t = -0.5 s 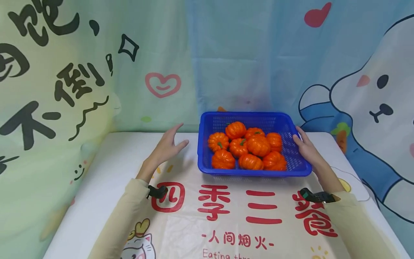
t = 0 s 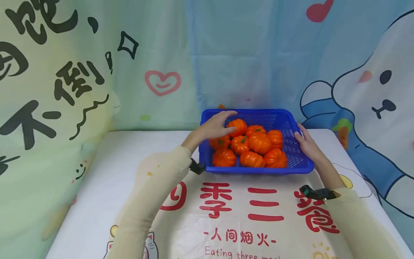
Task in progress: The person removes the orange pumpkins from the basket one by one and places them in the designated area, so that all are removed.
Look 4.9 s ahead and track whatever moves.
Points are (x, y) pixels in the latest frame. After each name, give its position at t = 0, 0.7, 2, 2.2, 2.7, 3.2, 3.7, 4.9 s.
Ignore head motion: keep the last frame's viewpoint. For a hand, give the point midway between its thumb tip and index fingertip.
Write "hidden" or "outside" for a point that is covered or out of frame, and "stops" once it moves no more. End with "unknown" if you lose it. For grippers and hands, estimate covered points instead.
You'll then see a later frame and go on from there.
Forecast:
small orange pumpkin: (259, 142) (261, 143) (236, 122) (226, 131) (191, 144) (171, 140) (150, 125) (152, 130)
left hand: (241, 122) (269, 140) (243, 121) (232, 128) (196, 142) (178, 137) (161, 122) (158, 127)

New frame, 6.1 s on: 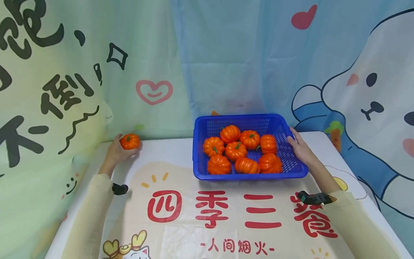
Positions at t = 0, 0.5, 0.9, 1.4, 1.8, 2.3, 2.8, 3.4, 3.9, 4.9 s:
small orange pumpkin: (268, 144) (268, 144) (268, 144) (268, 144) (268, 144) (268, 144) (268, 144) (270, 145) (271, 144) (225, 142)
left hand: (137, 142) (137, 144) (141, 138) (177, 175) (198, 165) (253, 136) (277, 135) (278, 143) (278, 142) (229, 142)

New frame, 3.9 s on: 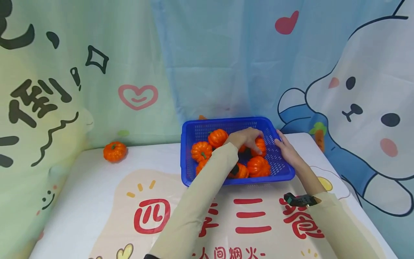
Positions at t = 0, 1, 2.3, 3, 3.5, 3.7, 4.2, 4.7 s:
small orange pumpkin: (259, 147) (213, 147) (148, 140) (143, 138) (142, 136) (142, 135) (141, 137) (143, 139)
left hand: (266, 144) (218, 146) (152, 140) (151, 137) (151, 134) (152, 133) (149, 135) (149, 140)

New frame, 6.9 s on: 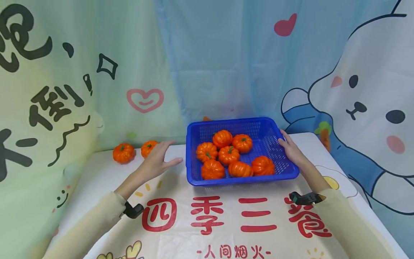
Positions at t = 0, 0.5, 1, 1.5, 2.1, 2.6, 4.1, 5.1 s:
small orange pumpkin: (223, 139) (223, 139) (223, 139) (223, 139) (223, 140) (226, 138) (163, 163) (174, 147)
left hand: (185, 149) (204, 164) (215, 151) (227, 134) (229, 133) (234, 132) (169, 160) (180, 147)

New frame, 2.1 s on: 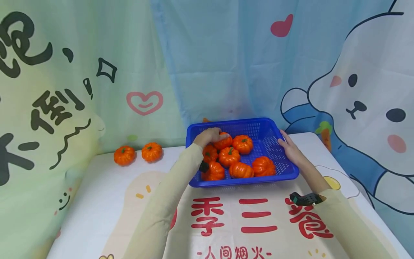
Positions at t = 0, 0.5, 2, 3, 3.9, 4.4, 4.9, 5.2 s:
small orange pumpkin: (223, 141) (226, 139) (163, 164) (174, 148) stops
left hand: (229, 134) (234, 133) (169, 162) (180, 148) (185, 145) (184, 165) (182, 176) (185, 174)

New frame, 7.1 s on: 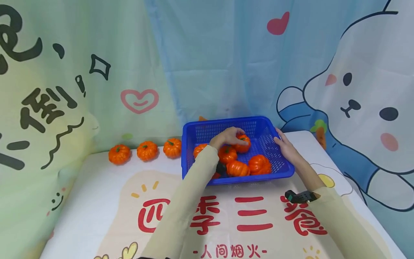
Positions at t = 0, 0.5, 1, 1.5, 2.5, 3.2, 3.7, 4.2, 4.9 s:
small orange pumpkin: (241, 144) (243, 144) (246, 143) (254, 139) (221, 148) (171, 164) (132, 169) (114, 174) (115, 176)
left hand: (249, 137) (250, 141) (253, 140) (260, 136) (230, 145) (179, 161) (142, 165) (123, 171) (120, 171)

